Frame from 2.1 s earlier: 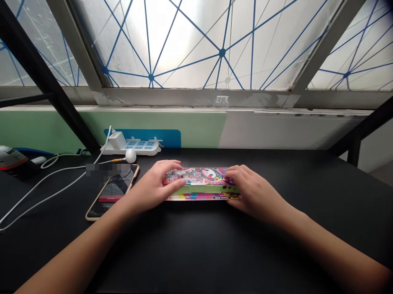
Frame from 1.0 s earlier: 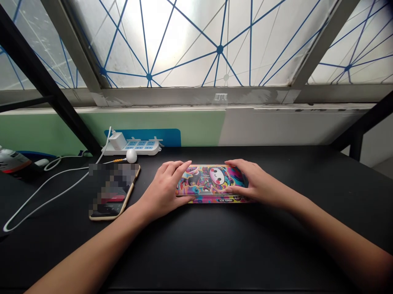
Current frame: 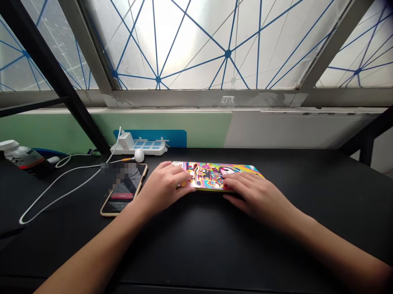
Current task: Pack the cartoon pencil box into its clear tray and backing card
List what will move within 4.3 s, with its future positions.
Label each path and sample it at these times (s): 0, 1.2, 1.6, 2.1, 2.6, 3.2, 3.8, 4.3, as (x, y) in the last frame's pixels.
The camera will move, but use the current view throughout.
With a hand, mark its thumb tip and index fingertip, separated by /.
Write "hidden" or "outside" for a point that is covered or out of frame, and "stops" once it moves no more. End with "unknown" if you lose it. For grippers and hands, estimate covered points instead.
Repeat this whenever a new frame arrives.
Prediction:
green cartoon pencil box: hidden hidden hidden (193, 173) (199, 172) (205, 171) (203, 170) (201, 169)
clear plastic tray: hidden hidden hidden (196, 176) (203, 177) (205, 173) stops
colorful printed backing card: (216, 176) (222, 177) (227, 178) (294, 189) (281, 217) (212, 206) (209, 206) (209, 206)
left hand: (195, 186)/(191, 183) (176, 169)/(178, 160) (176, 169)/(179, 161) (158, 166)/(163, 162) (193, 174)/(194, 167) (198, 173)/(200, 166) (197, 171)/(198, 161) (187, 172)/(190, 151)
right hand: (228, 193)/(221, 185) (206, 206)/(200, 176) (197, 204)/(189, 175) (264, 191)/(246, 176) (260, 222)/(230, 203) (191, 214)/(185, 208) (215, 173)/(216, 164) (221, 171)/(220, 164)

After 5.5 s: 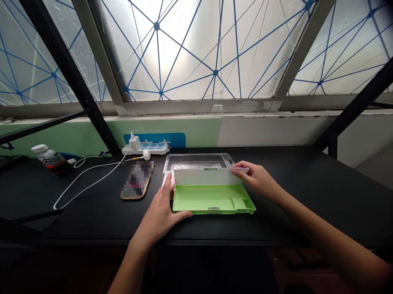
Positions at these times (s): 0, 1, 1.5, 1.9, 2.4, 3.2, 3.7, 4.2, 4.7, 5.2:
green cartoon pencil box: (212, 194) (207, 191) (208, 190) (207, 197) (208, 191) (199, 153) (200, 164) (195, 160) (195, 160) (189, 167)
colorful printed backing card: (168, 181) (168, 181) (168, 181) (168, 181) (168, 181) (168, 181) (168, 181) (203, 186) (216, 204) (253, 181)
left hand: (189, 211)/(170, 173) (183, 196)/(174, 176) (184, 202)/(174, 174) (178, 195)/(176, 180) (169, 190)/(174, 178) (185, 161)/(180, 147) (187, 168)/(181, 160) (189, 169)/(185, 159) (186, 166)/(182, 157) (191, 171)/(190, 169)
right hand: (233, 172)/(233, 175) (226, 182)/(228, 176) (202, 180)/(202, 178) (228, 237)/(220, 206) (241, 192)/(236, 179) (218, 163)/(221, 152) (219, 169)/(217, 163) (205, 212)/(194, 188) (208, 185)/(216, 184) (239, 167)/(252, 175)

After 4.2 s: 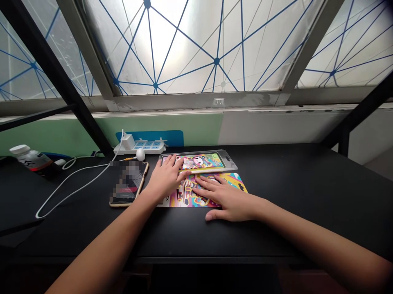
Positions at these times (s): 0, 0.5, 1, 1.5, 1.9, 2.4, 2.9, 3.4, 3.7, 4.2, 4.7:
green cartoon pencil box: (195, 162) (195, 162) (186, 170) (190, 181) (193, 181) (194, 181) (197, 184) (206, 183) (198, 181) (186, 177) (198, 177)
clear plastic tray: (198, 163) (198, 163) (190, 169) (193, 181) (198, 181) (200, 180) (202, 183) (207, 183) (197, 180) (185, 176) (200, 176)
colorful printed backing card: (203, 190) (218, 210) (258, 181) (257, 186) (274, 182) (278, 178) (261, 185) (259, 184) (250, 183) (235, 173) (251, 175)
left hand: (187, 171)/(183, 159) (183, 167)/(180, 157) (188, 173)/(188, 170) (193, 179)/(195, 173) (193, 180)/(195, 174) (193, 180)/(195, 174) (203, 183)/(203, 176) (180, 155)/(186, 157) (175, 154)/(184, 157) (183, 164)/(184, 160) (186, 173)/(187, 164)
right hand: (205, 222)/(192, 192) (208, 188)/(217, 187) (243, 168)/(257, 176) (228, 171)/(233, 174) (236, 168)/(248, 174) (239, 165)/(250, 169) (227, 166)/(236, 173) (239, 176)/(244, 176) (234, 178)/(231, 166) (212, 169)/(214, 161) unknown

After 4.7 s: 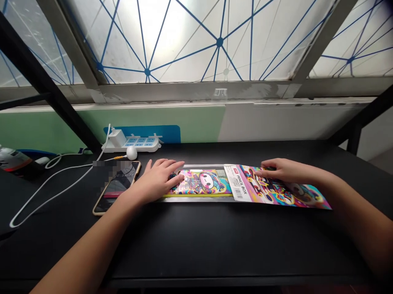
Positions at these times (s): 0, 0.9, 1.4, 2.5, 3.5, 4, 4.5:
green cartoon pencil box: (195, 182) (201, 183) (196, 185) hidden (213, 189) (208, 189) hidden
clear plastic tray: (198, 183) (204, 184) (199, 185) hidden (215, 190) (208, 190) hidden
colorful printed backing card: (262, 180) (296, 188) (281, 189) (291, 190) (272, 191) (258, 191) (212, 189)
left hand: (182, 175)/(183, 164) (195, 189)/(197, 173) (194, 190)/(199, 174) unknown

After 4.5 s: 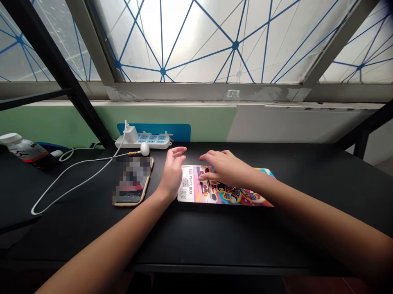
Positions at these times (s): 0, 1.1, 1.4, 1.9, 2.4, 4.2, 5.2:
green cartoon pencil box: hidden (227, 160) (215, 173) (218, 177) (220, 174) (197, 174) (206, 173)
clear plastic tray: hidden (229, 158) (218, 175) (220, 178) (222, 175) (198, 175) (210, 173)
colorful printed backing card: (226, 185) (251, 171) (234, 183) (229, 192) (234, 178) (247, 173) (288, 178)
left hand: (182, 156)/(185, 150) (183, 150)/(192, 154) (192, 163)/(197, 160) (208, 190)/(205, 169) (209, 189)/(214, 163) (209, 184)/(200, 162) (211, 184)/(207, 165)
right hand: (199, 175)/(200, 163) (248, 169)/(256, 165) (244, 182)/(242, 183) (233, 192)/(239, 191) (236, 180)/(236, 160) (246, 180)/(241, 171) (265, 183)/(244, 170)

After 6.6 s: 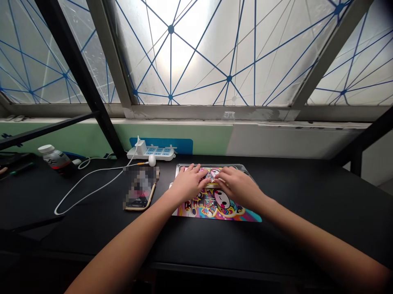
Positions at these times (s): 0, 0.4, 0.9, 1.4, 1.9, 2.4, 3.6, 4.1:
green cartoon pencil box: (211, 176) (211, 175) (210, 173) (221, 169) (215, 210) (219, 207) (222, 206) (219, 208)
left hand: (208, 179)/(208, 173) (207, 179)/(207, 170) (208, 177)/(205, 164) (208, 178)/(203, 167) (187, 221)/(195, 206) (191, 224)/(187, 194) (194, 221)/(184, 197) (189, 212)/(182, 196)
right hand: (216, 181)/(215, 182) (217, 179)/(218, 169) (216, 179)/(222, 168) (234, 179)/(238, 168) (245, 227)/(232, 213) (245, 226)/(236, 201) (252, 215)/(249, 196) (247, 198)/(245, 192)

